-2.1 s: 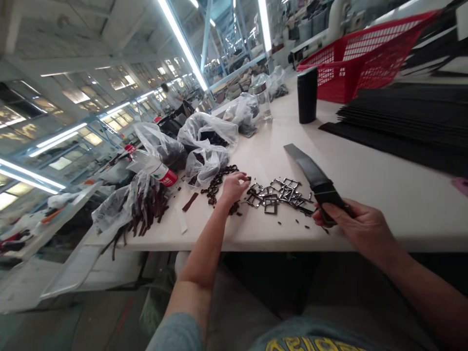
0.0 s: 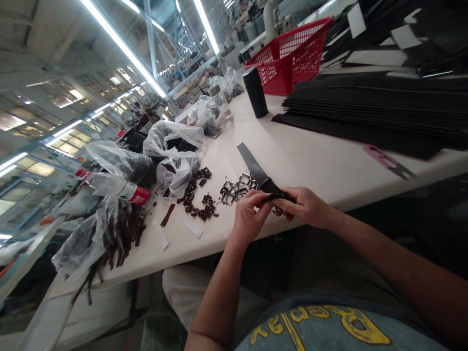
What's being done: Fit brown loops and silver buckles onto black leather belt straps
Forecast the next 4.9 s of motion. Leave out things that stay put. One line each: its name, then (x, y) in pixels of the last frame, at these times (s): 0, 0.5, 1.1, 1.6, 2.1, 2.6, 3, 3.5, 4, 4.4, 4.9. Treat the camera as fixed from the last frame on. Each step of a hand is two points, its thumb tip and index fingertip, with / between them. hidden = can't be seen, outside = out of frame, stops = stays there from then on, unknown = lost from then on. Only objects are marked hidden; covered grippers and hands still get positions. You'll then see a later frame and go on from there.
black leather strap with buckle: (261, 178) (264, 179) (248, 184) (253, 188) (300, 139) outside hidden hidden hidden hidden hidden
black leather strap: hidden hidden hidden hidden hidden hidden hidden hidden (319, 130) (325, 139) (263, 198)
left hand: (273, 200)/(277, 199) (273, 194)/(265, 193) (267, 188)/(266, 184) (279, 192)/(284, 188) (277, 203)/(275, 188) (253, 210)/(252, 200) (253, 214)/(255, 205) (256, 213)/(259, 206) (255, 212)/(261, 206) (253, 210)/(259, 205) (200, 209)/(227, 192)
right hand: (272, 203)/(272, 206) (279, 196)/(282, 208) (271, 197)/(273, 206) (275, 201)/(271, 204) (326, 156)/(333, 165) outside (403, 74)/(413, 63) (357, 92)/(357, 97) (321, 134)/(327, 127) (323, 127)/(321, 129) (309, 193)/(296, 193)

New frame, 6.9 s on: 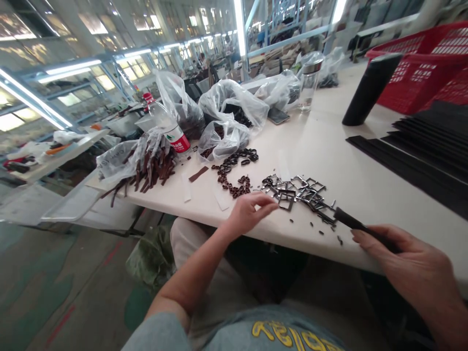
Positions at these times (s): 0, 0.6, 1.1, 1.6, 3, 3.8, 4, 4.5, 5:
black leather strap: (360, 227) (365, 232) (347, 231) (327, 242) (324, 259) (336, 255) (338, 256) (336, 256) (334, 249)
small brown loop: hidden (267, 170) (286, 209) (296, 223) hidden hidden hidden hidden hidden
left hand: (280, 206)/(278, 210) (272, 174)/(269, 175) (297, 210)/(299, 195) (309, 223)/(309, 210) (327, 244)/(345, 246) (330, 245)/(317, 234) (301, 216)/(298, 214) (268, 194)/(266, 194) (267, 190)/(265, 193)
right hand: (354, 234)/(359, 235) (353, 233)/(355, 235) (338, 229)/(340, 229) (327, 242)/(322, 243) (320, 259)/(313, 261) (324, 258)/(325, 241) (329, 258)/(329, 245) (326, 260)/(326, 243) (325, 251)/(325, 239)

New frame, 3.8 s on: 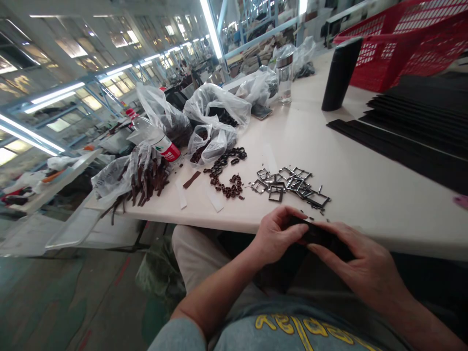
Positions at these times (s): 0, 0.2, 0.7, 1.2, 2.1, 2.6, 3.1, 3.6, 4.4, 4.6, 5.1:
black leather strap: (323, 238) (326, 238) (325, 239) (323, 232) (311, 232) (310, 227) (315, 225) (313, 232) (308, 226) (307, 226) (321, 231)
silver buckle: (276, 195) (276, 195) (276, 195) (276, 195) (278, 194) (286, 201) (301, 215) (299, 215) (308, 227) (309, 227) (304, 222)
left hand: (314, 229)/(305, 221) (288, 206)/(286, 204) (259, 189)/(257, 190) (257, 186)/(255, 189) (271, 184)/(263, 186) (283, 192)/(274, 196) (299, 212)/(291, 217) (297, 211)/(284, 213) (310, 221)/(282, 192) (311, 222)/(283, 199) (304, 230)/(299, 214)
right hand: (314, 242)/(313, 226) (318, 242)/(317, 229) (316, 243)/(316, 228) (314, 236)/(315, 224) (303, 235)/(302, 226) (304, 230)/(305, 220) (307, 225)/(311, 215) (316, 242)/(311, 245) (308, 233)/(304, 236) (308, 235)/(305, 241) (312, 229)/(316, 244)

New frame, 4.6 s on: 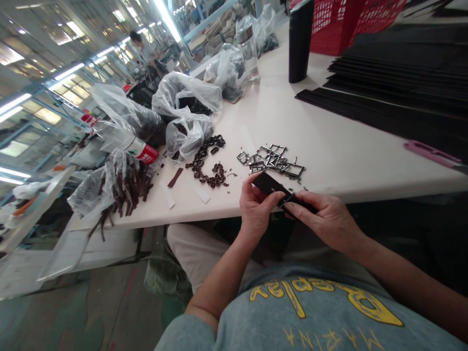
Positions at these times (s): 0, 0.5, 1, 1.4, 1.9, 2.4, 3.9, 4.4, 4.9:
black leather strap: (285, 196) (297, 199) (312, 218) (324, 225) (316, 241) (287, 170) (304, 136) (299, 140) (289, 145)
silver buckle: (287, 197) (282, 194) (296, 219) (306, 223) (322, 226) (296, 193) hidden hidden hidden
small brown loop: hidden hidden hidden hidden hidden hidden hidden (214, 146) (261, 165)
left hand: (286, 192)/(262, 177) (282, 200)/(277, 187) (305, 237)/(304, 208) (301, 237)/(295, 228) (320, 242)/(321, 240) (301, 202)/(300, 207) (226, 158)/(228, 158) (219, 150)/(219, 150) (265, 167)/(263, 162)
right hand: (286, 205)/(286, 211) (290, 198)/(296, 211) (298, 220)/(302, 230) (313, 229)/(334, 240) (319, 201)/(339, 227) (296, 214)/(287, 201) (302, 158)/(299, 164) (302, 161)/(298, 170) (295, 169)/(295, 179)

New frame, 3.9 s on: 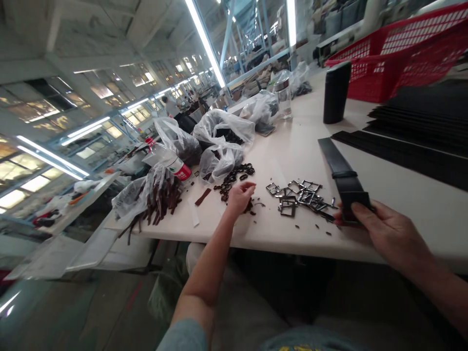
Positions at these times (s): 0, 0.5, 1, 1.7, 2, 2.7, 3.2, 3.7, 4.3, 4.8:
black leather strap: (345, 180) (339, 184) (328, 187) (329, 188) (321, 191) (327, 188) (335, 189) (334, 186) (330, 196) (321, 198)
small brown loop: hidden (244, 173) (294, 201) (320, 208) (327, 205) (343, 210) (347, 218) (335, 208) hidden hidden
left hand: (255, 187)/(256, 187) (247, 178)/(248, 178) (299, 204)/(296, 198) (326, 207)/(318, 204) (326, 205)/(328, 203) (347, 216)/(345, 204) (347, 225)/(347, 217) (344, 211)/(336, 217) (305, 178)/(325, 185) (320, 193)/(334, 198)
right hand: (343, 203)/(338, 207) (344, 207)/(338, 214) (336, 214)/(334, 223) (335, 218)/(332, 226) (332, 221)/(332, 231) (336, 219)/(335, 228) (341, 230)/(340, 227) (344, 215)/(333, 219) (346, 221)/(339, 227) (339, 219)/(339, 226)

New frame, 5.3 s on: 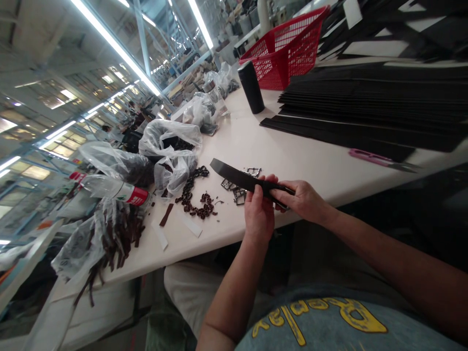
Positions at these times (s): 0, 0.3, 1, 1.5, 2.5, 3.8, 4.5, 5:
black leather strap: (250, 182) (243, 182) (252, 183) (250, 184) (249, 184) (255, 179) stops
left hand: (258, 183)/(264, 178) (264, 185)/(268, 181) (278, 184)/(278, 183) (280, 187)/(282, 183) (275, 184)/(278, 179) (275, 189)/(269, 171) (263, 185)/(265, 170) (267, 189)/(272, 171)

